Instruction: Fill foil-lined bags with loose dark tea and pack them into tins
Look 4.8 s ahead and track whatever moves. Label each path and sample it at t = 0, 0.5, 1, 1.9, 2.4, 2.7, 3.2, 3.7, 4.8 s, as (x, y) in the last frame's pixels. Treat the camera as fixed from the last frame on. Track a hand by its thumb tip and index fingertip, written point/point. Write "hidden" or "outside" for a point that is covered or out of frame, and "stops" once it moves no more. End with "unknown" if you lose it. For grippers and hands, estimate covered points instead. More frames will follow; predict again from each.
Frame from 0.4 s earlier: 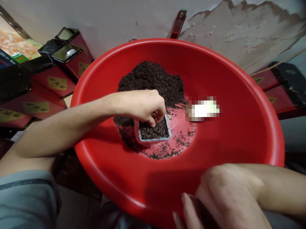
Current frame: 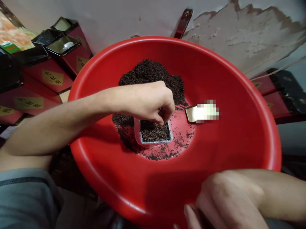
red rectangular tea tin: (151, 136) (151, 136) (151, 136) (151, 136) (143, 129) (145, 129) (155, 131) (156, 134) (156, 134)
clear plastic liner bag of tea: (154, 131) (154, 131) (154, 131) (147, 126) (150, 120) (151, 120) (162, 119) (163, 117) (171, 111)
left hand: (160, 124)/(162, 129) (150, 127)/(151, 132) (148, 124)/(150, 127) (148, 97)/(151, 97) (163, 108)/(154, 111) (157, 114)/(150, 116) (160, 108)/(146, 121) (162, 103)/(157, 107) (158, 103)/(169, 93)

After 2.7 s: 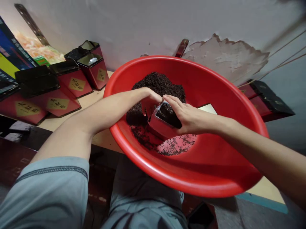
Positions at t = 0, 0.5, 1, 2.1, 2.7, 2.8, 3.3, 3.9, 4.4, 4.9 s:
red rectangular tea tin: (162, 123) (169, 125) stops
clear plastic liner bag of tea: (165, 116) (174, 115) (174, 114) (183, 107) (184, 103) (186, 102) (188, 102) (187, 102) (181, 111) (177, 115)
left hand: (171, 110)/(163, 114) (174, 105)/(160, 118) (177, 99)/(169, 105) (175, 98)/(180, 93) (172, 83)/(177, 75) (173, 78)/(173, 74) (174, 94)/(166, 96) (159, 89)/(155, 76) (171, 109)/(170, 110) (182, 110)/(188, 112)

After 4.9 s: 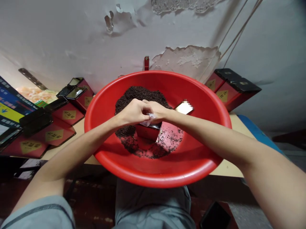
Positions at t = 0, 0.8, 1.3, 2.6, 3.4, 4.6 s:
red rectangular tea tin: (147, 132) (152, 127) (148, 133) (150, 133) (150, 135) (150, 145)
clear plastic liner bag of tea: (150, 121) (150, 109) (148, 119) (149, 125) (156, 125) (157, 131)
left hand: (148, 117)/(153, 117) (155, 130)/(147, 101) (142, 130)/(147, 121) (150, 123)/(156, 119) (151, 120)/(157, 121) (161, 146)/(160, 118)
right hand: (143, 121)/(141, 116) (149, 103)/(148, 102) (149, 114)/(142, 113) (160, 125)/(158, 128) (140, 116)/(150, 121) (155, 122)/(154, 127)

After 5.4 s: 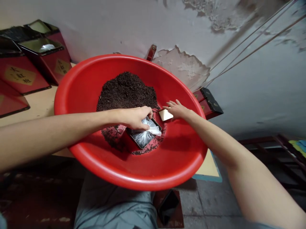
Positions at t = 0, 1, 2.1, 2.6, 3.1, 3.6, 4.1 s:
red rectangular tea tin: (139, 138) (139, 142) (134, 137) (132, 138) (126, 140) (130, 137) (135, 136)
clear plastic liner bag of tea: (145, 132) (146, 137) (140, 125) hidden hidden hidden hidden
black tin lid with gold underside: (166, 114) (164, 116) (154, 122) (137, 120) (130, 123) (129, 123) (133, 122)
left hand: (148, 127)/(150, 118) (155, 125)/(152, 126) (129, 136)/(144, 133) (126, 138)/(129, 136) (121, 131)/(121, 121) (125, 132)/(127, 114) (130, 139)/(133, 107)
right hand: (173, 118)/(164, 106) (166, 114)/(165, 108) (153, 136)/(147, 111) (132, 141)/(127, 107) (114, 141)/(116, 109) (124, 113)/(126, 102) (132, 137)/(133, 107)

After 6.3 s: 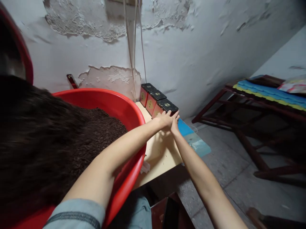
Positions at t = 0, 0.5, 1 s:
left hand: (170, 128)/(176, 121) (127, 137)/(130, 129) outside
right hand: (166, 116)/(174, 107) (129, 129)/(116, 116) outside

